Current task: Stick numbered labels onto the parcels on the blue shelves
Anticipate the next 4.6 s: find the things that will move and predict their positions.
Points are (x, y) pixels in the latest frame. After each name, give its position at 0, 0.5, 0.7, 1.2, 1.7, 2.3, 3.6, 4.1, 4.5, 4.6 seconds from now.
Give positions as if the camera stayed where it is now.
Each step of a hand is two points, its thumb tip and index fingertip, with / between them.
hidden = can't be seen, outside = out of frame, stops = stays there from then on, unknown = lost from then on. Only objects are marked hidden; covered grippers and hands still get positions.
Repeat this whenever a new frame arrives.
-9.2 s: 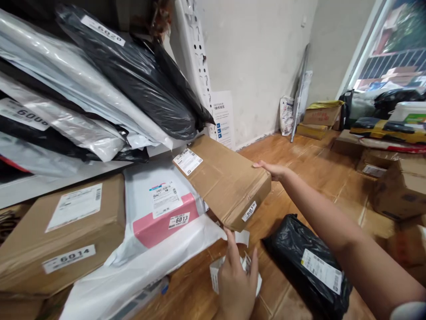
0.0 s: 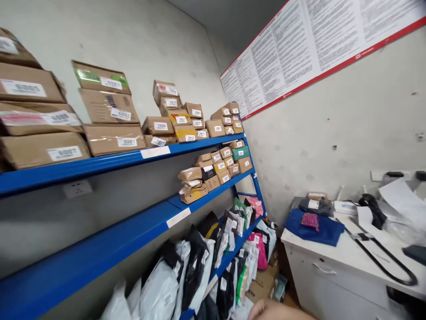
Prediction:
strip of numbered labels: hidden hidden hidden (233, 213) (233, 222) (229, 198) (225, 192) stops
white label 6006: hidden (228, 175) (220, 173) (223, 167) stops
white label 6007: hidden hidden hidden (222, 210) (223, 216) (210, 173) stops
white label 6008: hidden hidden hidden (228, 215) (228, 221) (221, 193) (215, 182) hidden hidden hidden
white label 6009: hidden hidden hidden (234, 213) (234, 221) (226, 193) (220, 183) (219, 179) stops
white label 6010: hidden hidden hidden (237, 217) (237, 228) (229, 198) (223, 188) (222, 184) (221, 181) (220, 181)
white label 6011: hidden hidden hidden (239, 218) (235, 210) (231, 202) hidden hidden hidden hidden
right hand: (246, 314)/(248, 312) (224, 182)/(221, 184) (216, 182)/(215, 184) (228, 203)/(223, 201) (226, 205)/(225, 206) (214, 168)/(212, 169) (217, 178)/(215, 180) unknown

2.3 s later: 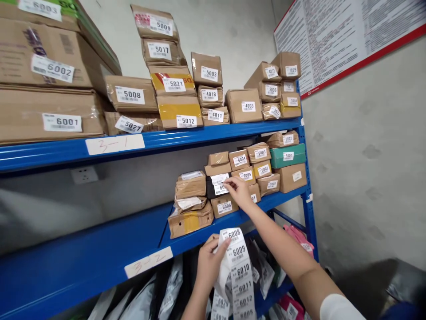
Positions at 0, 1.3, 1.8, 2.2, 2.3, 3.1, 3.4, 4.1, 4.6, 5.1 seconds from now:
strip of numbered labels: (240, 271) (234, 252) (235, 250) (235, 249) (235, 249) (243, 249) (233, 252) (234, 253) (240, 238) (225, 246)
white label 6008: (232, 236) (225, 210) hidden hidden hidden (220, 169) stops
white label 6009: (237, 252) (230, 223) (231, 212) (231, 204) (230, 205) (232, 218) (219, 212) (222, 207) (215, 183) (219, 155)
white label 6010: (241, 271) (232, 240) (232, 227) (232, 217) (232, 216) (240, 230) (227, 224) (230, 219) (222, 198) (212, 210)
white label 6011: (243, 289) hidden hidden hidden hidden (244, 248) (231, 242) (233, 236) (227, 209) (217, 226)
white label 6012: (244, 303) hidden hidden hidden hidden (249, 263) (237, 256) (237, 251) (233, 222) (225, 241)
white label 6005: (246, 315) hidden hidden hidden hidden (252, 277) (241, 269) (240, 266) (242, 236) (231, 259)
left hand: (229, 238)/(229, 248) (222, 215)/(223, 213) unknown
right hand: (225, 185)/(223, 185) (224, 212)/(224, 211) unknown

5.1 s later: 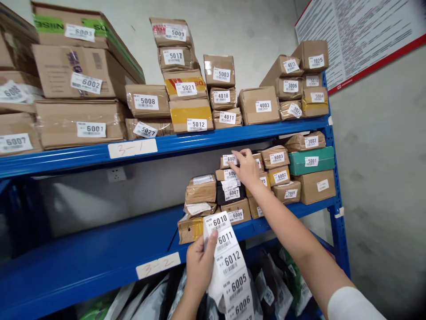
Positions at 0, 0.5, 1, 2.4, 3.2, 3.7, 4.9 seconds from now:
strip of numbered labels: (230, 267) (218, 277) (211, 308) (193, 316) (186, 311) outside (194, 280)
white label 6010: (218, 222) (207, 231) (207, 259) (201, 231) stops
white label 6011: (224, 240) (214, 249) (212, 278) (199, 254) (191, 235) (199, 212) (201, 212)
white label 6012: (231, 260) (221, 272) (214, 305) (201, 275) (196, 253) (195, 270) (200, 242)
white label 6005: (237, 284) (224, 299) outside (194, 307) (187, 280) (188, 302) (195, 267)
left hand: (217, 234)/(216, 248) (203, 245)/(206, 253) (205, 262)/(208, 260) (189, 266)/(192, 274) (190, 242)/(190, 242) (186, 278)/(189, 275) (189, 241)/(188, 253)
right hand: (230, 162)/(233, 152) (234, 168)/(224, 158) (210, 257)/(208, 253) (193, 259)/(196, 250) (191, 232)/(187, 232) (202, 213)/(199, 209) (197, 241)/(200, 234)

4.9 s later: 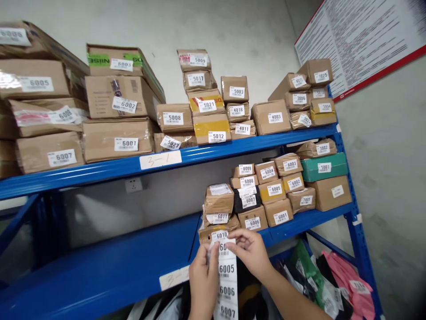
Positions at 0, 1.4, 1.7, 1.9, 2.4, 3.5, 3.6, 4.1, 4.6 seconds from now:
strip of numbered labels: (227, 283) (236, 285) outside outside hidden hidden hidden outside outside
white label 6012: (224, 247) (221, 201) (221, 202) (226, 203) stops
white label 6005: (226, 270) (233, 271) outside outside outside outside outside outside outside
left hand: (218, 245)/(216, 257) (213, 268)/(201, 292) unknown
right hand: (226, 244)/(227, 238) (227, 197)/(218, 193) (225, 201)/(216, 197) (215, 242)/(212, 222) unknown

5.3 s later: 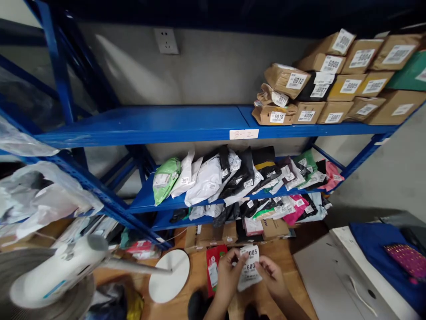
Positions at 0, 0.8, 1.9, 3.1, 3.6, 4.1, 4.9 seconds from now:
strip of numbered labels: (250, 267) (233, 229) hidden (241, 231) (233, 243) (229, 238) (232, 240)
white label 6005: (250, 253) (234, 226) hidden hidden (228, 224) (230, 222) (231, 220)
left hand: (246, 254)/(241, 265) (228, 216)/(231, 212) (229, 216)/(233, 212) (219, 210)/(221, 209) (219, 211)/(221, 210) (227, 223)/(228, 219) (233, 222)/(235, 221)
right hand: (256, 264)/(252, 266) (238, 223)/(238, 229) (231, 212)/(232, 209) (240, 203)/(239, 199) (226, 225)/(228, 224) (231, 223)/(230, 222) (235, 219)/(234, 218)

